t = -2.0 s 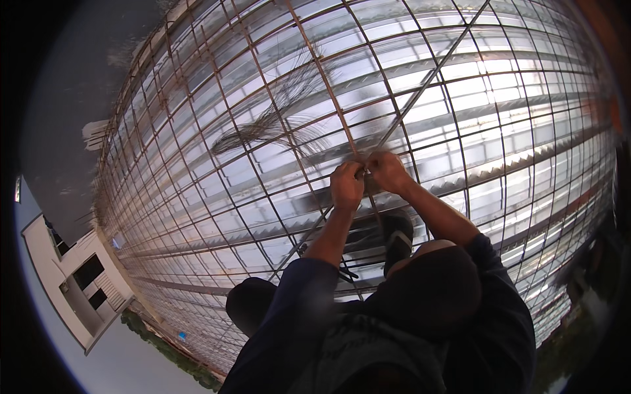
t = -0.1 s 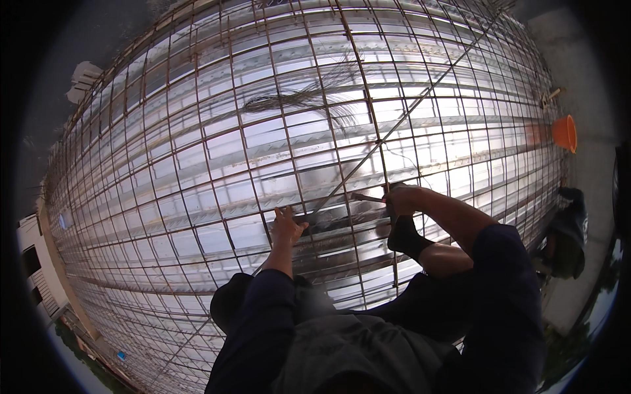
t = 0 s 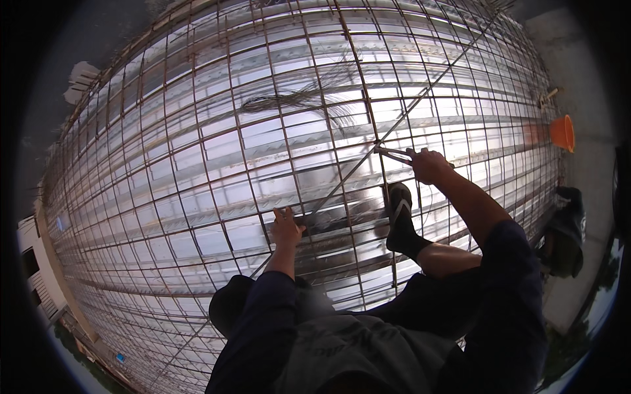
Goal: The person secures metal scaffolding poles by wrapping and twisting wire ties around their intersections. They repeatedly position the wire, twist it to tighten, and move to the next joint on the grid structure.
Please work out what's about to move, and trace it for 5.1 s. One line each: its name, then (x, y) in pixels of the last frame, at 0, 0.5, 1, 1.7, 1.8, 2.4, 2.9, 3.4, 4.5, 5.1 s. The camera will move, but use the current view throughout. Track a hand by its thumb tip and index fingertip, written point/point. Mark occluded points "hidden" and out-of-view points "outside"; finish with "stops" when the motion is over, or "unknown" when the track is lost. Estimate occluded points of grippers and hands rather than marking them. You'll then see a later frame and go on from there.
long black tying pincers: (402, 156) (409, 145) (410, 147) (399, 168) (400, 167) (409, 158) (393, 172) (422, 154) (415, 129) (420, 152)
thin piece of tie wire: (382, 147) (377, 132) (372, 126) (377, 129) (379, 126) hidden hidden hidden hidden hidden
left hand: (306, 227)/(290, 207) (305, 227)/(290, 207) (307, 229)/(290, 209) (327, 208)/(317, 183) (353, 194)/(352, 166) (405, 161)/(407, 157) (395, 176)/(400, 172) (414, 157)/(416, 155) (414, 137)/(414, 133) (420, 161)/(421, 154)
right hand: (418, 169)/(414, 160) (420, 160)/(423, 144) (417, 155)/(423, 150) (397, 179)/(398, 180) (398, 179)/(399, 180) (417, 169)/(422, 167) (392, 196)/(391, 197) (428, 168)/(433, 149) (424, 130)/(426, 128) (429, 163)/(433, 157)

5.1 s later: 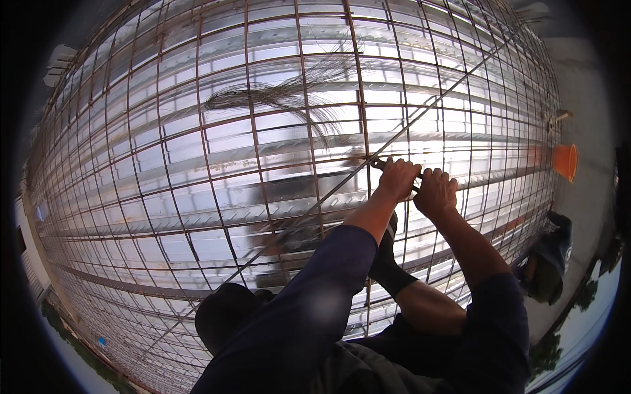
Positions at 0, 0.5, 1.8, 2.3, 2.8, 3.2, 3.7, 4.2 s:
long black tying pincers: (416, 178) (401, 194) (371, 206) (368, 173) (393, 187) (341, 193) hidden hidden
thin piece of tie wire: hidden hidden (318, 178) (162, 222) (153, 222) (139, 232) (136, 250) (140, 272)
left hand: (413, 183)/(416, 175) (407, 201)/(410, 192) (317, 185)/(318, 187) (167, 207)/(181, 207) (149, 212)/(165, 207) (132, 222)/(149, 215) (136, 248)/(155, 246) (129, 280)/(140, 265)
right hand: (424, 191)/(430, 183) (405, 214)/(406, 216) (383, 235)/(379, 218) (380, 207)/(376, 192) (385, 211)/(388, 203) (339, 222)/(347, 204) (107, 246)/(117, 218) (155, 276)/(154, 274)

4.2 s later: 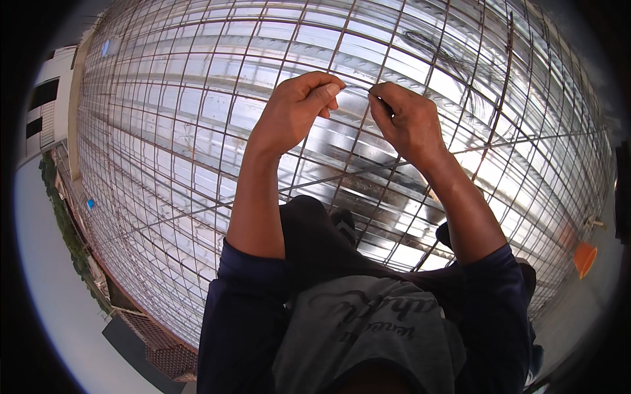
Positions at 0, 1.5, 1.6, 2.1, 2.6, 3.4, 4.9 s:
thin piece of tie wire: (355, 87) (354, 165) (353, 168) (344, 177) stops
left hand: (339, 83)/(344, 86) (335, 181)/(330, 178) (335, 182)/(331, 179) (338, 192)/(335, 186) (349, 177)/(351, 174) (347, 179)/(349, 178) (351, 181)/(350, 180)
right hand: (378, 100)/(380, 97) (386, 166)/(382, 165) (377, 167)/(375, 166) (360, 166)/(359, 165) (358, 168)/(358, 166) (354, 173)/(358, 171) (351, 177)/(352, 172)

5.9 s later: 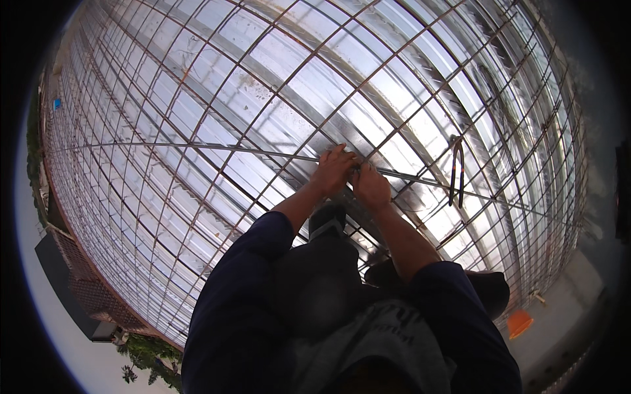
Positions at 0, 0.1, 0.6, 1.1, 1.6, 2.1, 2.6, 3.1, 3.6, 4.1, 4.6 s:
long black tying pincers: (457, 170) (457, 170) (457, 170) (457, 170) (457, 170) (457, 167) (458, 170) (433, 180) (392, 164) (383, 162) (379, 160)
left hand: (350, 173)/(358, 160) (350, 173)/(358, 162) (356, 171)/(359, 164) (357, 171)/(360, 163) (357, 171)/(360, 163) (356, 170)/(357, 160) (368, 199)/(375, 185) (369, 202)/(371, 189) (355, 178)/(357, 174) stops
right hand: (355, 175)/(363, 169) (355, 174)/(362, 170) (366, 178)/(371, 175) (374, 159)/(375, 157) (372, 179)/(375, 181) (441, 178)/(463, 171) (455, 180)/(455, 186) (454, 199)/(443, 176) (413, 165)/(393, 147) (400, 162)/(381, 145) (398, 161)/(384, 141)

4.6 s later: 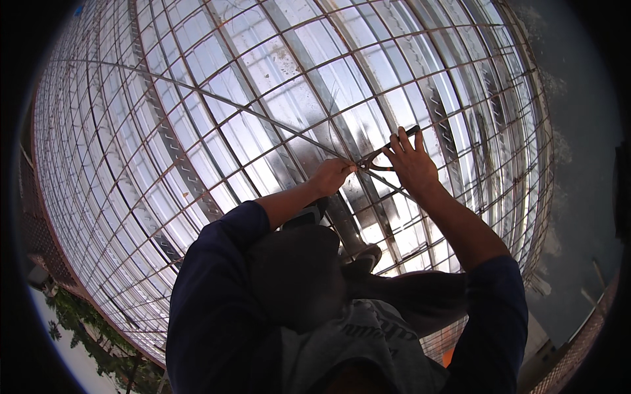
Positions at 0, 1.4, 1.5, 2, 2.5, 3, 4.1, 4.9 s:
long black tying pincers: (385, 158) (382, 194) (379, 201) (390, 181) (380, 199) (390, 176) (393, 186) (395, 186)
left hand: (355, 169)/(353, 167) (373, 198)/(386, 180) (376, 205)/(387, 188) (387, 191)/(394, 182) (377, 203)/(387, 192) (388, 185)/(397, 174) (398, 199)/(402, 178) (399, 195)/(399, 179)
right hand: (397, 165)/(391, 145) (389, 210)/(395, 207) (377, 217)/(380, 223) (396, 195)/(400, 183) (381, 217)/(383, 221) (396, 178)/(403, 168) (396, 199)/(398, 204) (395, 193)/(404, 201)

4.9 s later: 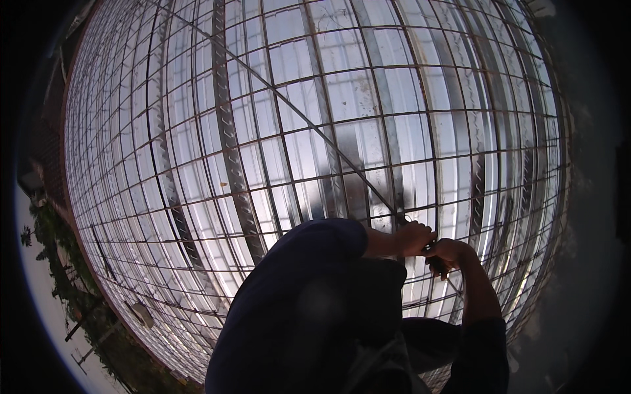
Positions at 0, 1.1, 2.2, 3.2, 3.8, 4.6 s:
long black tying pincers: (427, 247) (422, 247) (439, 225) hidden hidden hidden
left hand: (424, 254)/(430, 240) (420, 256)/(433, 246) (454, 207)/(449, 207) unknown
right hand: (424, 252)/(428, 261) (422, 262)/(429, 252) (420, 269)/(440, 249) unknown

